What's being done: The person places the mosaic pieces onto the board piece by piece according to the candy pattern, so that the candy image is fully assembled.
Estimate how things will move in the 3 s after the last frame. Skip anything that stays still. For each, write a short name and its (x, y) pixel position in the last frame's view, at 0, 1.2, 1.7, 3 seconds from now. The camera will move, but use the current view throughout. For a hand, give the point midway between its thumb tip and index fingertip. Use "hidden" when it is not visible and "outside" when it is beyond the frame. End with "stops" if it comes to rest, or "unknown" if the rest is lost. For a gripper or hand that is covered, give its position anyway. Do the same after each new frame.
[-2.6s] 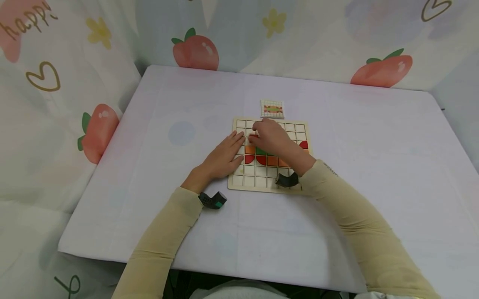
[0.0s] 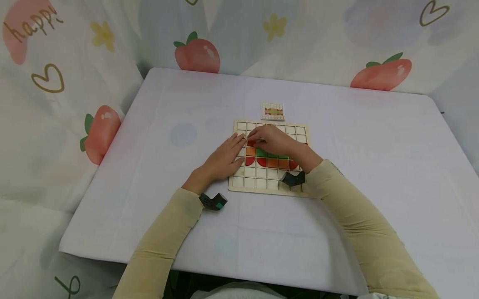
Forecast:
right hand: (258, 144) (259, 144) (263, 141) (354, 126)

